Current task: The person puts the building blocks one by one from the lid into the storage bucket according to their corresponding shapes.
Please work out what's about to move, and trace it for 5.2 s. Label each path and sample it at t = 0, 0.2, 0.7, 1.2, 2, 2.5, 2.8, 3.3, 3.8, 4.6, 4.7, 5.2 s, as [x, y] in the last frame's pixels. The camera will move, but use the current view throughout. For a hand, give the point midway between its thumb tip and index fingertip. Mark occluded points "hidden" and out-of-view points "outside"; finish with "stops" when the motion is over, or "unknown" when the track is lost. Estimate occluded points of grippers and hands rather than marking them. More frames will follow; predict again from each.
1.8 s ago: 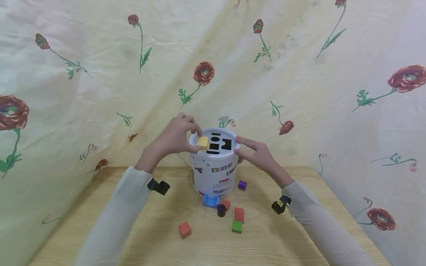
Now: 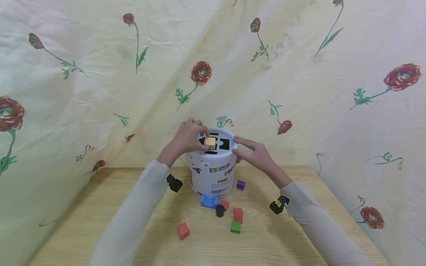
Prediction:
red cube block: [182, 231] [182, 231] [182, 231] [182, 231] [182, 231] [182, 231] [182, 231] [182, 231] [183, 230] [190, 228] [191, 228] [195, 220]
left hand: [216, 143] [216, 144] [216, 144] [216, 144] [206, 148] [194, 163] [193, 183] [192, 210] [189, 224] [197, 227] [198, 228] [200, 220]

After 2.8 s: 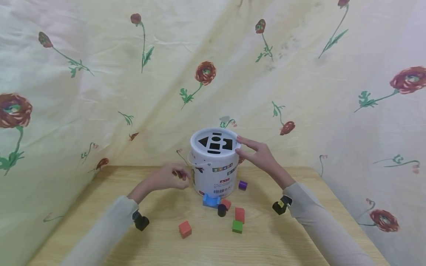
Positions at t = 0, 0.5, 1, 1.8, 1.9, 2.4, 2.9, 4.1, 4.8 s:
red cube block: [185, 229] [185, 229] [185, 229] [192, 227] [193, 227] [197, 219] [197, 220] [195, 217] [188, 195]
left hand: [196, 183] [195, 210] [191, 223] [199, 227] [200, 227] [202, 219] [202, 219] [200, 215] [194, 194]

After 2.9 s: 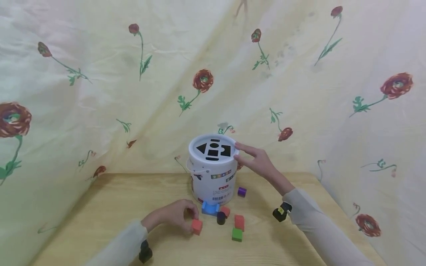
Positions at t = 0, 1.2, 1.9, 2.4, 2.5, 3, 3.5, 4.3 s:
red cube block: [196, 227] [195, 224] [187, 202] [185, 185] [185, 182] [186, 165] [196, 153] [208, 148]
left hand: [202, 226] [200, 221] [193, 201] [188, 183] [188, 181] [190, 165] [199, 151] [213, 147]

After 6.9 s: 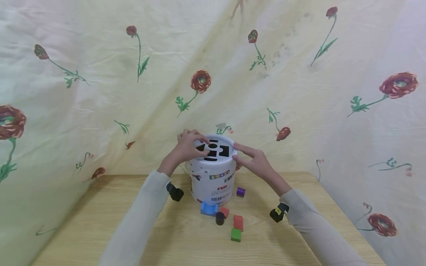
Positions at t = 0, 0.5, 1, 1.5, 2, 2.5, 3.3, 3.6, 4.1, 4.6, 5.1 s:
left hand: [216, 148] [210, 150] [199, 161] [196, 175] [209, 194] [219, 204] [230, 218] stops

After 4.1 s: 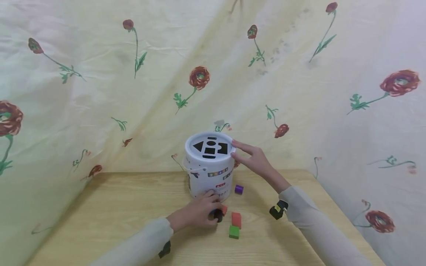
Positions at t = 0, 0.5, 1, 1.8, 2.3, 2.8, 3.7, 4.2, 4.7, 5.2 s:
dark purple cylinder block: [218, 215] [217, 217] [217, 216] [216, 215] [215, 206] [211, 198] [213, 166] [209, 141] [206, 135] [208, 135]
left hand: [228, 215] [226, 216] [226, 216] [224, 216] [222, 208] [219, 201] [219, 167] [216, 141] [212, 135] [215, 135]

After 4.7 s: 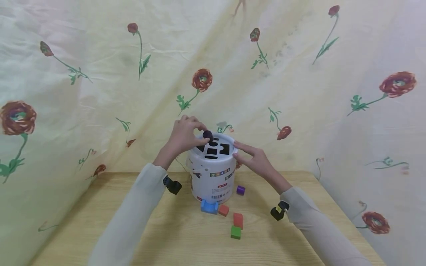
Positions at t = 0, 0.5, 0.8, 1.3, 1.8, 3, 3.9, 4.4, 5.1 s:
left hand: [214, 136] [217, 136] [218, 137] [218, 139] [219, 140] [220, 141] [214, 139] [225, 159] [245, 199]

